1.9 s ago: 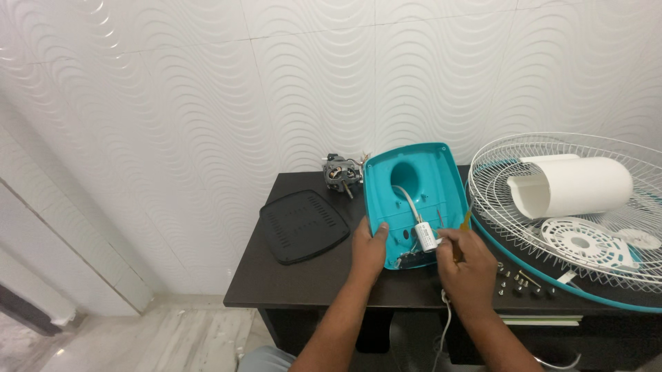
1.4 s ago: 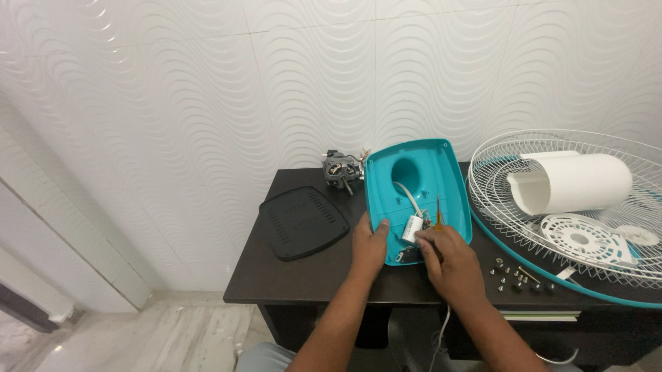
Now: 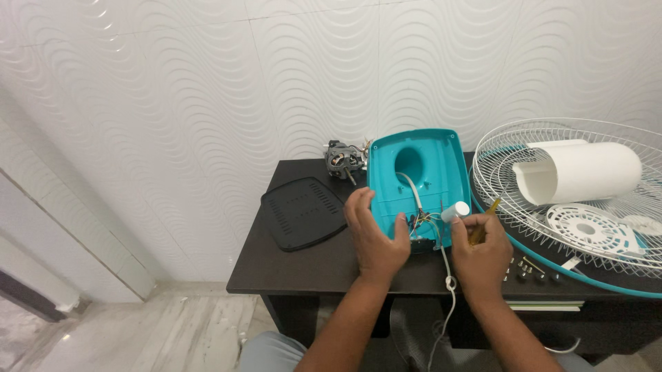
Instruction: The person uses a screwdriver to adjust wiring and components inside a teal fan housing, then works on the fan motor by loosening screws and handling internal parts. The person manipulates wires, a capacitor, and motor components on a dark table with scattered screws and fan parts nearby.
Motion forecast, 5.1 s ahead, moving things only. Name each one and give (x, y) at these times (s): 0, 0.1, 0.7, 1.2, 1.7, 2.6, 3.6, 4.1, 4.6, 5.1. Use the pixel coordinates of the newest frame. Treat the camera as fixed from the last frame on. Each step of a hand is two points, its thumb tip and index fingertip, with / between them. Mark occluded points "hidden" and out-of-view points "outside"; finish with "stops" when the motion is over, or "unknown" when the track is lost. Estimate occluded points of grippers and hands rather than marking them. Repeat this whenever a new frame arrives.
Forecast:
teal fan base housing with neck: (417, 186) (418, 187) (416, 184) (417, 184) (418, 182) (418, 181) (421, 185) (421, 186) (425, 183) (409, 170)
grey metal fan motor: (344, 159) (344, 159) (344, 159) (344, 159) (344, 159) (344, 159) (344, 157) (344, 159) (327, 156) (270, 166)
yellow-handled screwdriver: (488, 214) (486, 216) (465, 215) (472, 211) (478, 211) (476, 205) (432, 208) (430, 209) (432, 213) (450, 197)
white cylindrical capacitor: (455, 212) (455, 213) (436, 214) (442, 213) (446, 218) (451, 233) hidden hidden hidden hidden
white knotted power cord: (451, 283) (451, 283) (451, 283) (451, 283) (451, 283) (451, 283) (451, 283) (451, 283) (437, 288) (431, 291)
left hand: (401, 216)/(371, 190) (411, 227)/(398, 204) (418, 254)/(425, 232) (423, 256)/(428, 238) (429, 246)/(430, 225) (423, 233)/(422, 220) (356, 164)/(321, 152) (356, 167)/(327, 156) (343, 164)/(311, 153) (290, 167)/(250, 166)
right hand: (456, 219)/(465, 225) (452, 220)/(463, 224) (436, 228)/(443, 225) (440, 223)/(449, 225) (445, 222)/(458, 229) (435, 228)/(450, 218) (394, 260)/(421, 206) (397, 261)/(418, 203) (408, 257)/(420, 206) (418, 251)/(419, 209)

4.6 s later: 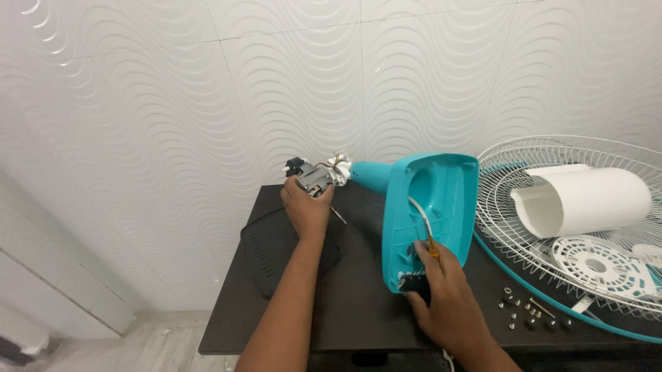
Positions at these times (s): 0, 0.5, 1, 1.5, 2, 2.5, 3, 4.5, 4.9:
teal fan base housing with neck: (422, 212) (402, 199) (387, 186) (403, 190) (420, 197) (411, 202) (399, 209) (379, 189) (380, 189)
grey metal fan motor: (312, 180) (247, 200) (224, 252) (257, 267) (277, 287) (269, 288) (249, 287) (268, 285) (304, 289)
yellow-handled screwdriver: (432, 246) (451, 228) (469, 209) (463, 221) (433, 229) (499, 233) (490, 205) (441, 224) (440, 222)
white knotted power cord: (448, 356) (440, 353) (453, 345) (466, 311) (477, 285) (463, 262) stops
left hand: (331, 187)/(295, 177) (270, 199)/(224, 199) (247, 250)/(202, 255) (283, 264)/(233, 271) (310, 287)/(255, 289) (295, 285)/(244, 293) (264, 269)/(227, 289) (278, 289)/(254, 298) (314, 306)/(296, 303)
right hand: (408, 296)/(418, 239) (418, 289)/(417, 242) (437, 238)/(458, 204) (412, 242)/(442, 217) (400, 241)/(421, 219) (452, 240)/(476, 216) (443, 224)/(476, 193) (401, 250)/(453, 205) (401, 247)/(454, 203)

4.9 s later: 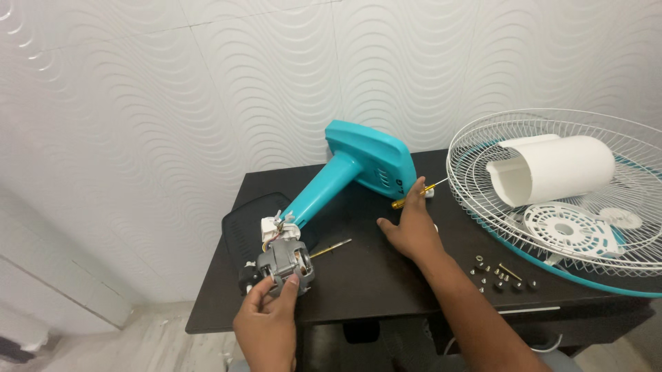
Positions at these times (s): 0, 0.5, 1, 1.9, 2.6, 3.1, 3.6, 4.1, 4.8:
grey metal fan motor: (284, 265) (304, 263) (308, 261) (311, 258) (311, 259) (334, 250) (353, 239) stops
yellow-handled screwdriver: (416, 195) (412, 199) (424, 260) (481, 284) (483, 282) (396, 254) (407, 241) (401, 245) (407, 241)
left hand: (294, 279)/(279, 279) (329, 282)/(295, 268) (303, 299)/(289, 291) (284, 255)/(254, 245) (310, 270)/(284, 241) (340, 276)/(306, 240) (366, 279)/(326, 235) (364, 263)/(330, 221) (353, 261)/(329, 229)
right hand: (380, 222)/(429, 176) (374, 225)/(419, 181) (398, 271)/(407, 244) (456, 294)/(458, 264) (461, 294)/(460, 263) (387, 262)/(379, 241) (397, 235)/(383, 227) (390, 243)/(379, 232) (418, 231)/(407, 228)

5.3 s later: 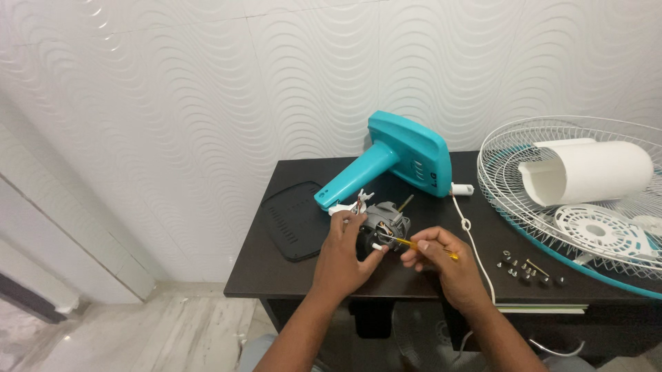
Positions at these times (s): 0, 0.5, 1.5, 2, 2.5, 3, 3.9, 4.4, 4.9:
yellow-handled screwdriver: (414, 245) (412, 246) (406, 247) (402, 247) (401, 244) (392, 240) stops
left hand: (386, 251)/(365, 216) (381, 261)/(372, 209) (378, 258)/(371, 209) stops
right hand: (424, 240)/(413, 240) (415, 242)/(407, 243) (405, 245)/(399, 240) (400, 245)/(396, 249) (398, 242)/(394, 245) (387, 247)/(385, 230) (392, 240)/(395, 232) (392, 240)/(394, 240) (400, 230)/(411, 247)

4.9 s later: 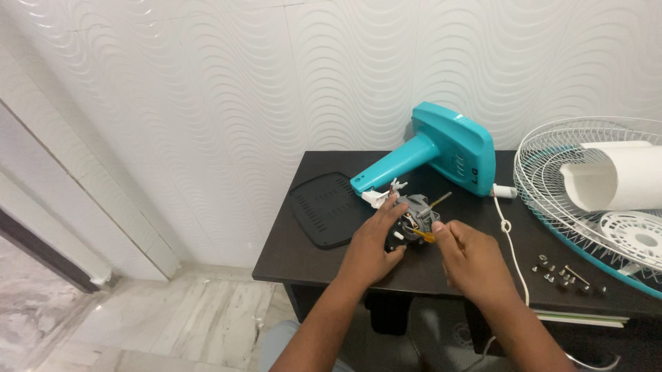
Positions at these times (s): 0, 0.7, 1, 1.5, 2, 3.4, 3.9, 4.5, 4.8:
yellow-handled screwdriver: (426, 236) (432, 235) (432, 236) (432, 237) (432, 239) (433, 242) (442, 237) (489, 222) (469, 221)
small metal screw: hidden hidden hidden hidden hidden hidden (410, 250) (410, 250) (426, 246)
left hand: (405, 253)/(406, 204) (404, 250)/(406, 204) (404, 251)/(406, 203) (404, 250)/(406, 203) (404, 253)/(405, 202) (382, 224)/(392, 214) stops
right hand: (433, 226)/(443, 245) (430, 229)/(429, 242) (424, 239)/(424, 234) (428, 233)/(432, 241) (428, 235)/(429, 234) (426, 240)/(429, 232) (438, 237)/(438, 226) (480, 244)/(465, 226) (452, 243)/(462, 232)

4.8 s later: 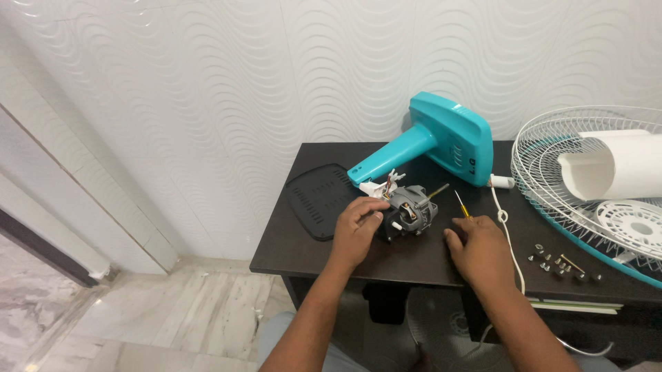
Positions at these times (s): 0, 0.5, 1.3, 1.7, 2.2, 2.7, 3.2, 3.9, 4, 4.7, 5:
yellow-handled screwdriver: (465, 212) (462, 214) (450, 210) (442, 209) (506, 213) (576, 240) (541, 242) (542, 242) (546, 238) (465, 229) (444, 239)
small metal screw: (423, 237) (448, 232) hidden hidden (488, 233) (566, 273) hidden hidden hidden hidden hidden
left hand: (379, 216)/(388, 207) (379, 216)/(388, 207) (372, 206)/(378, 192) (377, 210)/(377, 190) (404, 234)/(399, 205) (534, 268)/(544, 253) (529, 268)/(534, 258) (529, 270)/(535, 250) (529, 267)/(534, 247) (427, 236)/(434, 229) (392, 223)/(363, 190)
right hand: (449, 234)/(459, 223) (449, 233)/(452, 230) (435, 232)/(440, 221) (431, 231)/(436, 228) (486, 238)/(490, 230) (571, 285)/(573, 281) (550, 278)/(550, 269) (544, 280)/(540, 264) (547, 276)/(546, 260) (440, 247)/(445, 219) (443, 235)/(427, 216)

